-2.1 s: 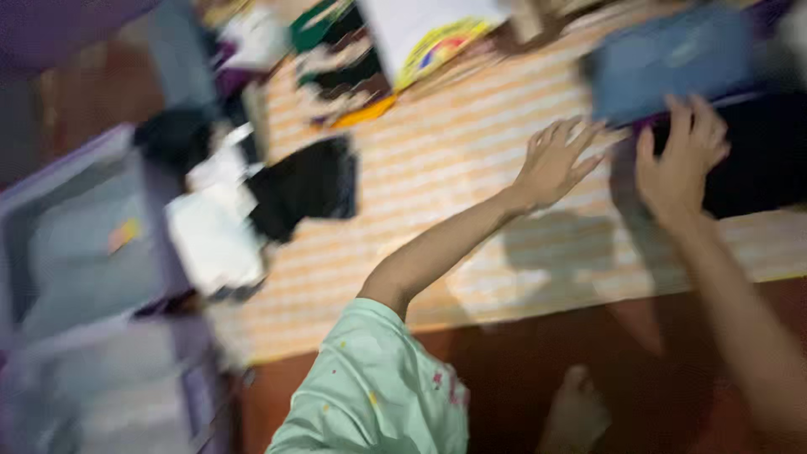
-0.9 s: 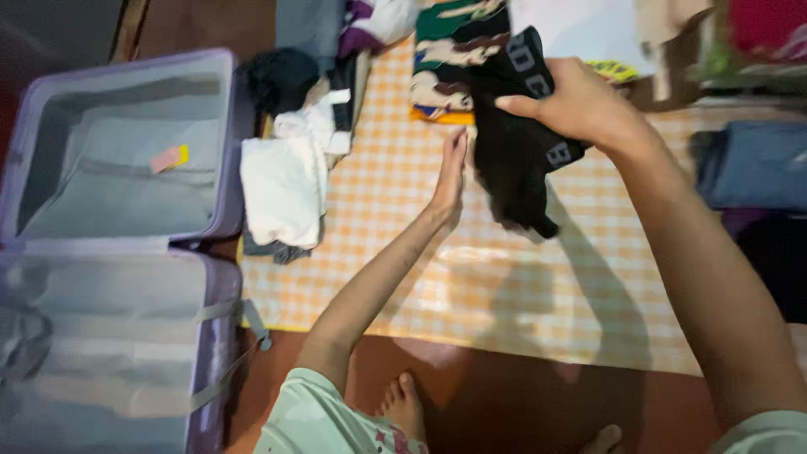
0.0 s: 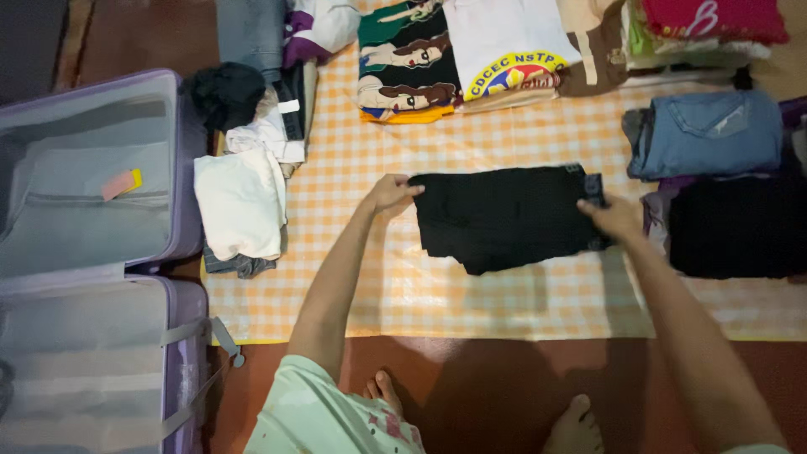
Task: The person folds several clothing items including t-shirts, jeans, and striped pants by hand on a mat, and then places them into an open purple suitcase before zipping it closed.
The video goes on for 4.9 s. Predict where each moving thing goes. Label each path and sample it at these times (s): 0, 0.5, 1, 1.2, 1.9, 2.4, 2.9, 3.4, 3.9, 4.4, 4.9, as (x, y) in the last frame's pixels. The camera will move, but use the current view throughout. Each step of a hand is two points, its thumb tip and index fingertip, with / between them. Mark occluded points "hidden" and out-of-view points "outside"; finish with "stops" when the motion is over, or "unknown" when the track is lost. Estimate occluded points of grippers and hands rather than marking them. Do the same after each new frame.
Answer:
black boxer briefs with lettered waistband: (504, 217) (488, 199) (456, 188) (481, 194) outside outside (661, 243) stops
white t-shirt: (240, 204) (240, 204) (240, 204) (240, 204) (240, 204) (240, 204) (240, 204) (273, 223) (299, 210) (354, 227) (408, 225)
left hand: (427, 197)/(424, 196) (419, 178)/(433, 183) (449, 195)/(433, 175) (462, 193)/(449, 168) outside (735, 210)/(773, 173) (356, 215)/(336, 182) (321, 232)/(286, 215) (303, 208)/(318, 208) (356, 213)/(379, 208) (353, 213)/(368, 204)
right hand: (575, 205)/(589, 200) (552, 172)/(564, 151) (476, 206)/(506, 181) (494, 185)/(511, 182) outside (793, 207)/outside (531, 217)/(540, 175) (426, 258)/(419, 226) (379, 222)/(372, 229) (401, 228)/(374, 240) (487, 212)/(470, 213)

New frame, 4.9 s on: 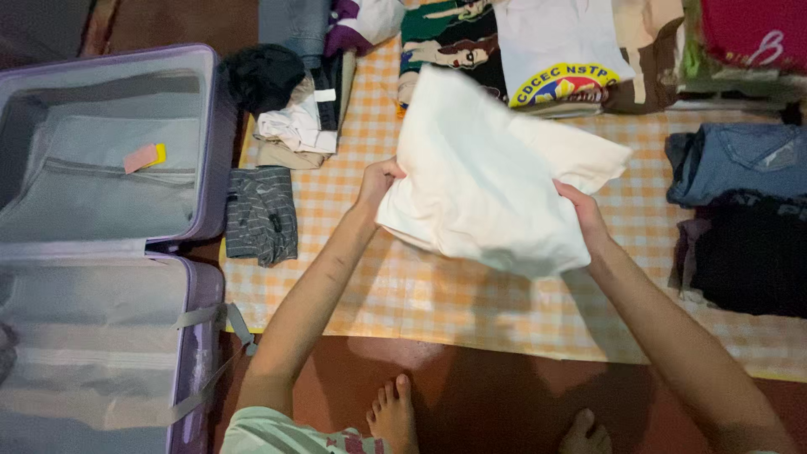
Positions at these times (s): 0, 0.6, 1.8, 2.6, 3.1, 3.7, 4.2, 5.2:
white t-shirt: (492, 183) (480, 194) (506, 187) (514, 212) (518, 217) (518, 225) (513, 227) (562, 231)
left hand: (405, 169)/(421, 161) (528, 211)/(512, 197) (478, 139)/(464, 140) (355, 201)/(340, 198) (341, 214)/(331, 213) (353, 209)/(338, 216) (379, 201)/(384, 199) (456, 225)/(431, 204)
right hand: (554, 184)/(529, 184) (546, 191)/(527, 188) (513, 198)/(520, 192) (634, 222)/(642, 210) (665, 223)/(673, 241) (623, 276)/(637, 245) (482, 251)/(496, 223) (495, 224)/(508, 222)

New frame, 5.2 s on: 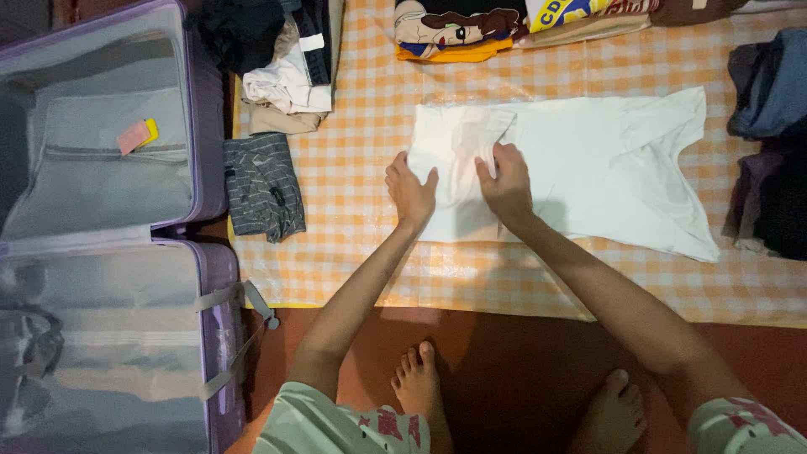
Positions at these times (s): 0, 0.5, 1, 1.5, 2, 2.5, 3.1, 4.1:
white t-shirt: (555, 170) (563, 170) (564, 158) (573, 142) (560, 135) (531, 175) (495, 131) (541, 146)
left hand: (436, 171)/(405, 151) (460, 161)/(447, 135) (477, 177)/(468, 153) (537, 159)/(513, 138) (632, 243)/(639, 195) (477, 211)/(447, 188) (441, 132)/(420, 119) (487, 122)/(458, 114)
right hand: (480, 165)/(495, 160) (476, 163)/(478, 138) (556, 134)/(558, 120) (614, 150)/(650, 123) (607, 190)/(583, 194) (597, 233)/(589, 244) (550, 135)/(572, 118) (611, 140)/(648, 130)

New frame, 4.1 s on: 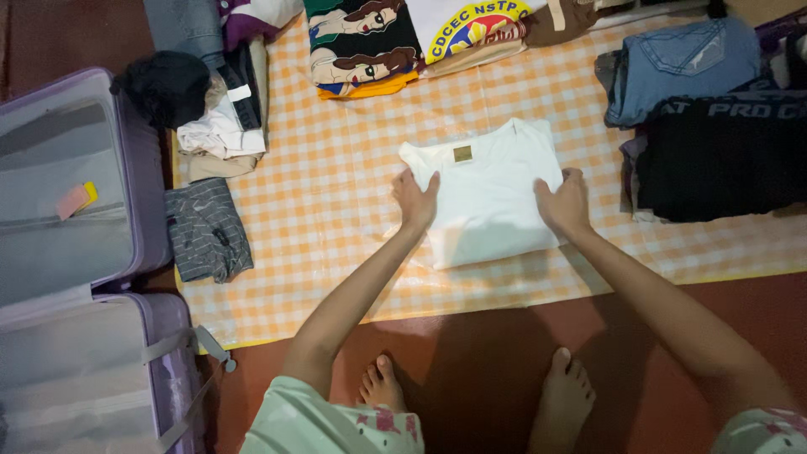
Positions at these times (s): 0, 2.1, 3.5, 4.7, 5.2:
white t-shirt: (487, 192) outside stops
dark navy t-shirt: (165, 87) hidden (394, 120) (403, 178) (406, 190)
left hand: (438, 177)/(413, 172) (549, 101)/(554, 68) (454, 201)/(464, 183) (387, 182)/(375, 173) (280, 202)/(256, 198)
right hand: (538, 180)/(566, 169) outside (447, 147)/(440, 164) (441, 170)/(436, 156) (554, 170)/(571, 165)

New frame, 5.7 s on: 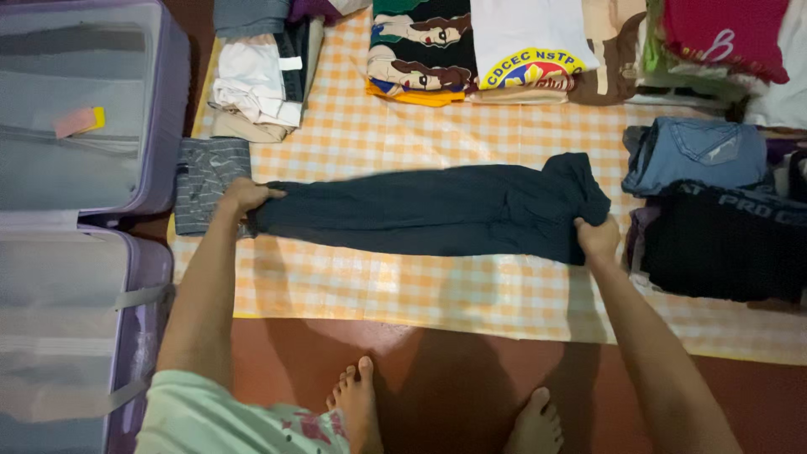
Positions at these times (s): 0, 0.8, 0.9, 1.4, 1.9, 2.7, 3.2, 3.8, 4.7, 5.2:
dark navy t-shirt: (435, 212) (442, 223) (444, 215) (451, 200) (456, 195) (501, 163) (494, 95) (469, 83) (488, 165) (472, 142)
left hand: (290, 195)/(275, 198) (323, 228)/(328, 223) (311, 166)/(306, 168) (365, 231)/(364, 205) (349, 252)/(345, 235) (287, 147)/(298, 129) (184, 88)/(190, 70) outside (294, 236)/(302, 224) (243, 134)/(264, 128)
right hand: (581, 222)/(595, 213) (595, 206)/(580, 195) (592, 156)/(594, 134) (509, 250)/(516, 226) (548, 219)/(551, 210) (689, 159)/(679, 151) outside outside (647, 258)/(654, 232) (658, 105)/(642, 109)

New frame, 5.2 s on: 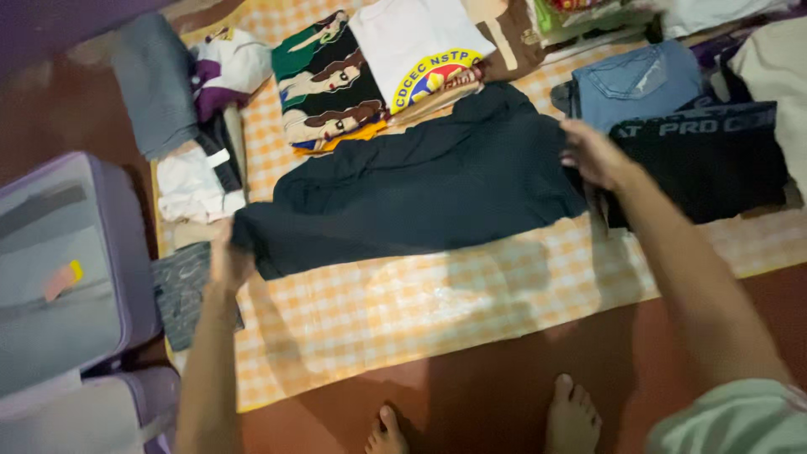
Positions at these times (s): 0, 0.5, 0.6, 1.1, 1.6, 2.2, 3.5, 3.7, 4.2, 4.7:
dark navy t-shirt: (422, 189) (407, 179) (403, 180) (401, 167) (401, 158) (413, 185) (417, 199) (451, 170) (385, 140) (439, 191)
left hand: (229, 223)/(247, 214) (277, 239)/(273, 237) (263, 234)/(264, 236) (241, 228)/(251, 224) (253, 236)/(256, 243) (202, 225)/(212, 228) (194, 237)/(198, 234) (137, 204)/(139, 204) outside (42, 266)/(45, 239)
right hand: (567, 127)/(559, 132) (526, 168)/(546, 148) (535, 158)/(549, 132) (527, 134)/(529, 127) (549, 137)/(545, 157) (568, 242)/(569, 211) (613, 179)/(623, 186) (635, 148)/(642, 157) (585, 177)/(593, 181) (575, 180)/(579, 182)

